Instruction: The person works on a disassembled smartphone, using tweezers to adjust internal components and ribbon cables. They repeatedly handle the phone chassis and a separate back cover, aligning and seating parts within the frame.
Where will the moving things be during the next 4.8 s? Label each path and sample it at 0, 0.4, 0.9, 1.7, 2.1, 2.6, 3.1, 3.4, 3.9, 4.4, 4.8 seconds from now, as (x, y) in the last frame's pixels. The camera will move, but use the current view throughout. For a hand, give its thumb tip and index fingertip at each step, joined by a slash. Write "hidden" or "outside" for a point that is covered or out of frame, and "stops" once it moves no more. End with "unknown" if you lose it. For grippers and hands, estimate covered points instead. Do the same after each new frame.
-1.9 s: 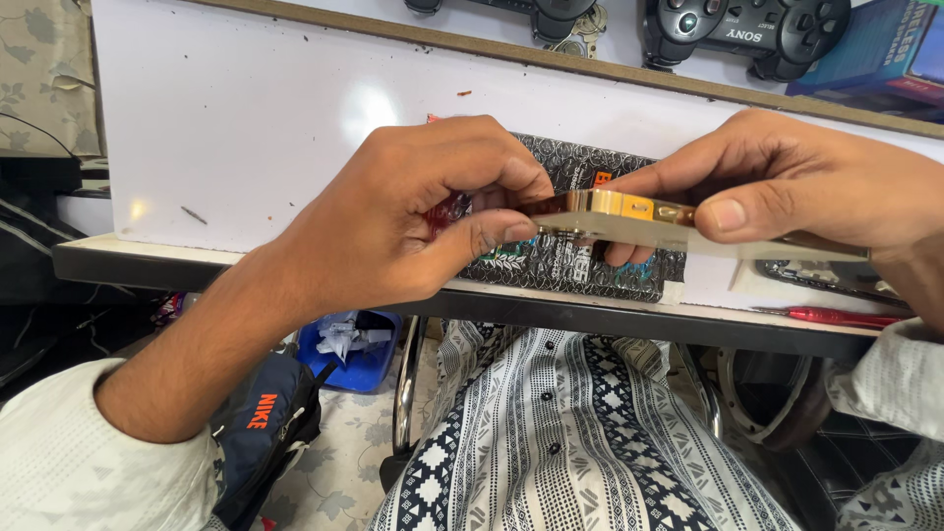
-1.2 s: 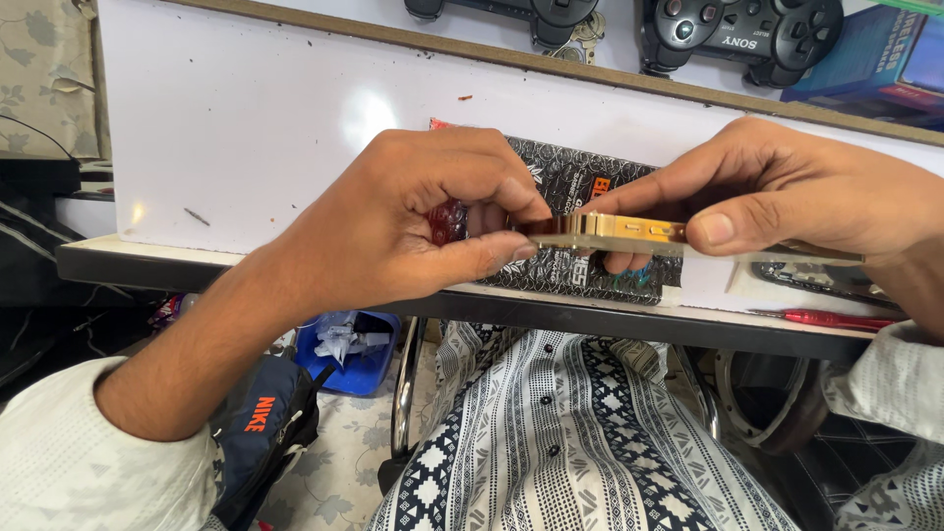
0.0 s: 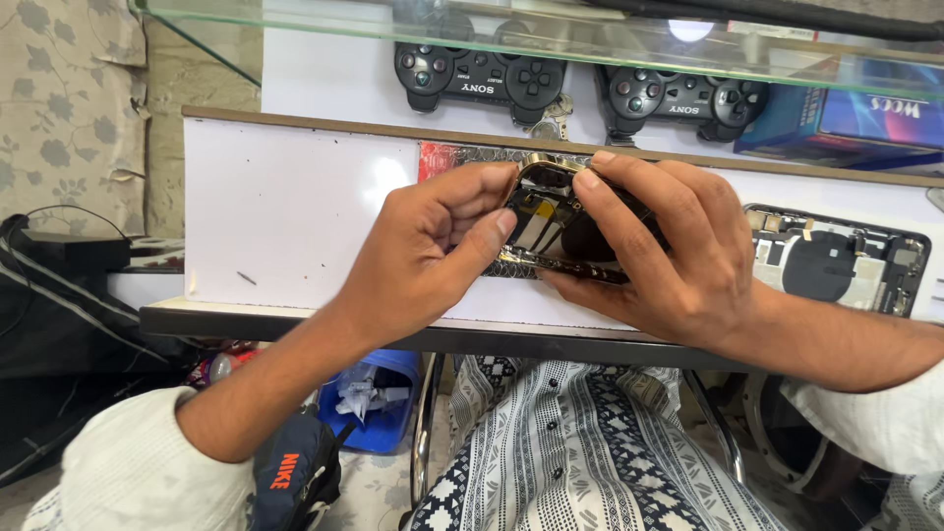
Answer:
gold smartphone chassis: (590, 229) (595, 227) (589, 236) (565, 244) (548, 247) (545, 256) (554, 276) (560, 290) (560, 301) (555, 306) (539, 299)
left hand: (505, 225)/(534, 174) (516, 209)/(532, 169) (504, 226)/(521, 184) (496, 254)/(519, 219) (460, 265)/(478, 236) (445, 265)/(448, 238) (467, 282)/(462, 258) (472, 306)/(467, 281) (469, 314)/(471, 291) (467, 319)/(465, 289) (458, 341)/(428, 309)
right hand: (545, 255)/(586, 176) (545, 255)/(582, 180) (543, 259)/(570, 199) (537, 268)/(573, 234) (561, 252)/(589, 182) (579, 272)/(581, 238) (576, 269)/(588, 246) (576, 291)/(586, 248) (568, 302)/(579, 262) stops

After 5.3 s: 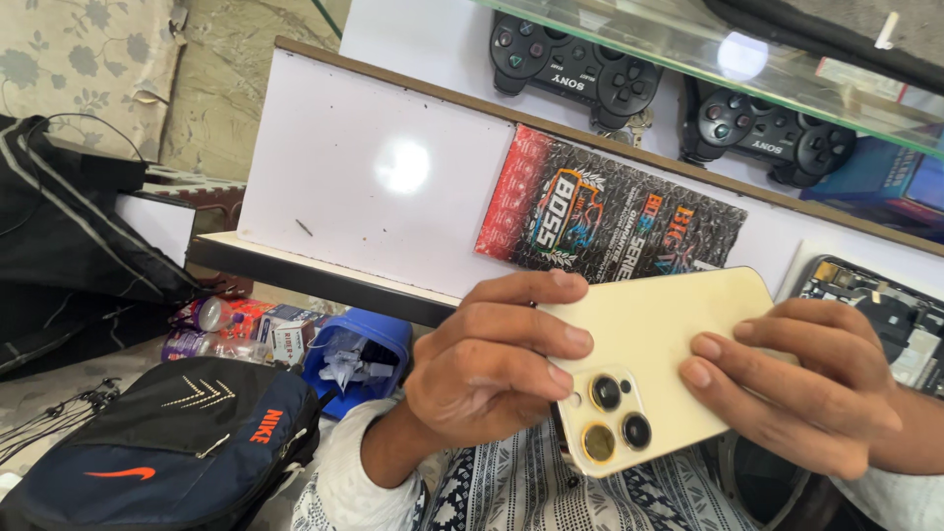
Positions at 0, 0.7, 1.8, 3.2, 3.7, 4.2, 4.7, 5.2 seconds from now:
gold smartphone chassis: (667, 361) (678, 312) (663, 276) (657, 301) (663, 310) (665, 303) (655, 265) (664, 261)
left hand: (577, 400)/(554, 375) (586, 299)/(581, 262) (608, 247)/(603, 230) (601, 288)/(601, 281) (634, 326)/(614, 294) (634, 300)/(613, 286) (594, 230)/(599, 188) (607, 200)/(610, 173)
right hand: (702, 372)/(687, 364) (681, 313)/(704, 276) (671, 307)/(687, 273) (670, 314)/(693, 284) (675, 317)/(699, 293) (675, 313)/(695, 294) (661, 304)/(668, 258) (666, 300)/(668, 249)

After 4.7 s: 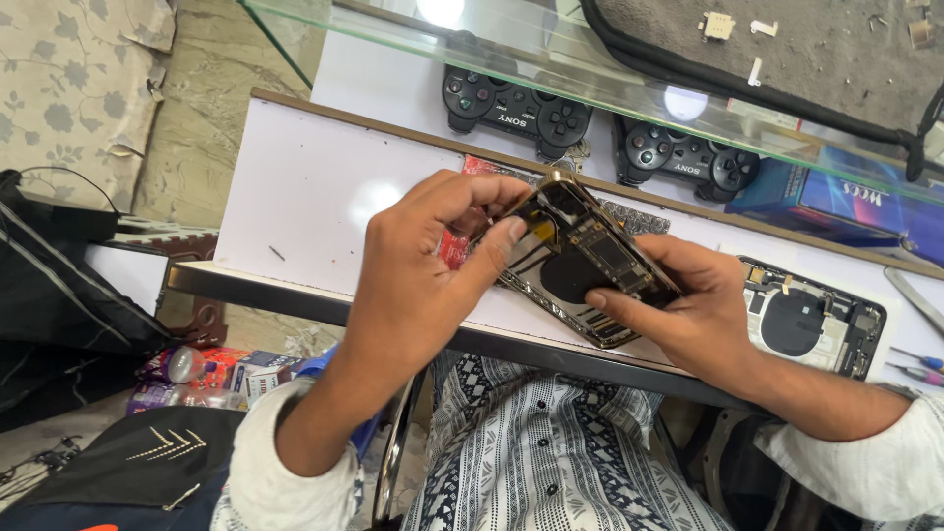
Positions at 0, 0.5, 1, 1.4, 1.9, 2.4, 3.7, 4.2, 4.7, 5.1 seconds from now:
gold smartphone chassis: (583, 263) (589, 258) (581, 261) (581, 267) (588, 264) (601, 275) (626, 336) (622, 342) stops
left hand: (516, 229)/(519, 192) (525, 202)/(527, 178) (513, 215)/(522, 201) (503, 227)/(513, 207) (512, 230)/(509, 183) (515, 203)/(532, 181) (528, 319)/(545, 291) (520, 312)/(536, 296) (512, 325)/(529, 303) (514, 344)/(530, 317)
right hand: (599, 302)/(602, 259) (602, 298)/(601, 252) (591, 301)/(595, 270) (593, 303)/(594, 255) (603, 304)/(597, 253) (624, 305)/(592, 207) (647, 361)/(592, 277) (645, 366)/(590, 283) (643, 369)/(588, 285) (646, 371)/(591, 291)

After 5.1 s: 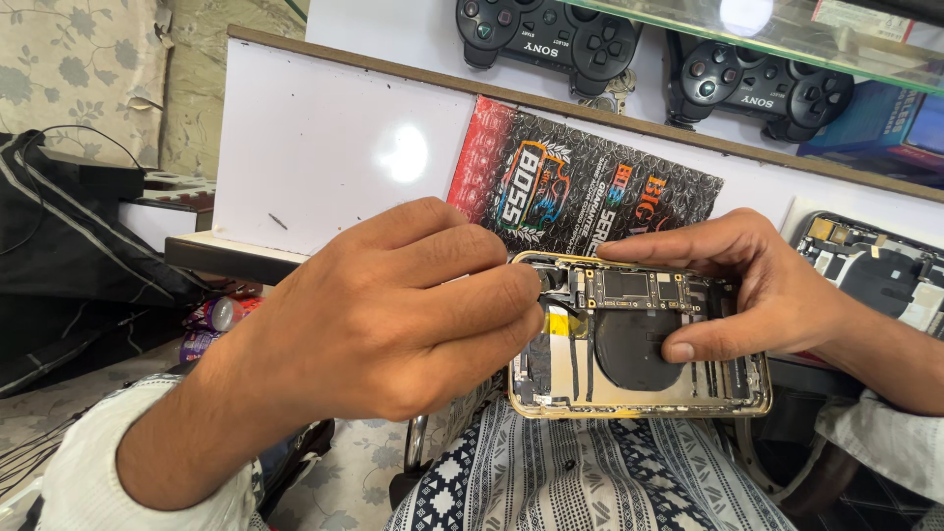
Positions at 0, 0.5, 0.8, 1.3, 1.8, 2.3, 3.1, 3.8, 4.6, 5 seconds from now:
gold smartphone chassis: (637, 336) (637, 333) (635, 333) (668, 284) (672, 214) (663, 199) (652, 204) (581, 245) (578, 212) (558, 201)
left hand: (503, 342)/(520, 312) (509, 328)/(523, 304) (516, 333)/(520, 310) (491, 256)/(501, 244) (478, 235)/(496, 219) (502, 244)/(512, 225) (495, 246)/(520, 238) (472, 192)/(479, 129) (409, 197)/(401, 119) (456, 185)/(423, 110)
right hand: (672, 353)/(611, 261) (671, 351)/(611, 258) (669, 353)/(609, 260) (810, 191)/(598, 242) (809, 236)/(635, 211) (918, 154)/(662, 168) (869, 148)/(655, 175) (651, 365)/(635, 182) (659, 309)/(608, 163) (618, 318)/(591, 155)

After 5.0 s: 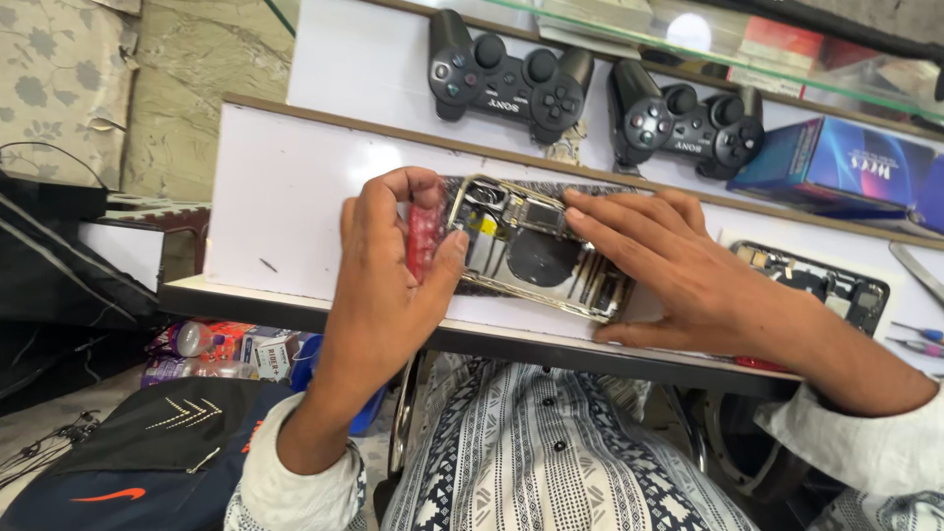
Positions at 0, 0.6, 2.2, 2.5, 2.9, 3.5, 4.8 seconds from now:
gold smartphone chassis: (541, 249) (703, 267) (703, 267) (703, 267) (703, 267) (635, 281) (646, 281)
long metal tweezers: hidden outside outside outside (884, 325) (738, 287) (751, 215)
left hand: (456, 240)/(427, 182) (471, 331)/(381, 211) (502, 233)/(476, 113) (603, 305)/(625, 165) (622, 314)/(630, 169) (586, 335)/(565, 202) (590, 327)/(594, 207)
right hand: (598, 344)/(567, 213) (923, 426)/outside outside outside (877, 322)/(912, 302) (683, 281)/(717, 262) (696, 232)/(717, 222)

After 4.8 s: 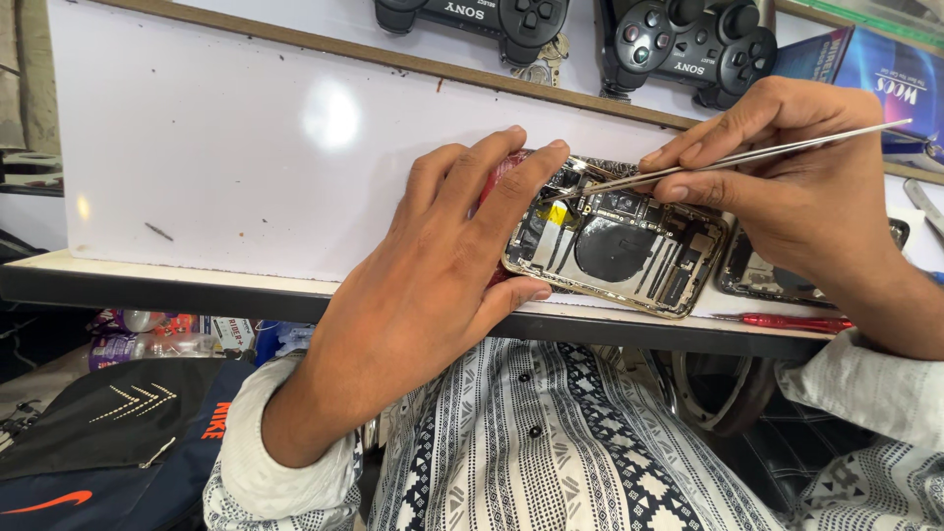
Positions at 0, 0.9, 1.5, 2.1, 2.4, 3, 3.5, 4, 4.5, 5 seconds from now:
long metal tweezers: (749, 156) (728, 183) (717, 201) (716, 200) (716, 199) (714, 188) (722, 180) (715, 164) stops
left hand: (547, 298)/(552, 147) (533, 212)/(542, 145) (527, 206)/(533, 151) (516, 194)/(517, 162) (532, 200)/(526, 173) (518, 204)/(529, 169) (527, 200)/(543, 186) (503, 183)/(511, 156) (496, 184)/(513, 158) (495, 192)/(515, 198)
right hand: (679, 178)/(705, 165) (677, 190)/(706, 182) (664, 211)/(690, 198) (663, 210)/(686, 199) (664, 205)/(685, 194) (655, 196)/(680, 184) (655, 188)/(679, 180) (652, 174)/(661, 167) (655, 169)/(670, 166) (649, 172)/(661, 162)

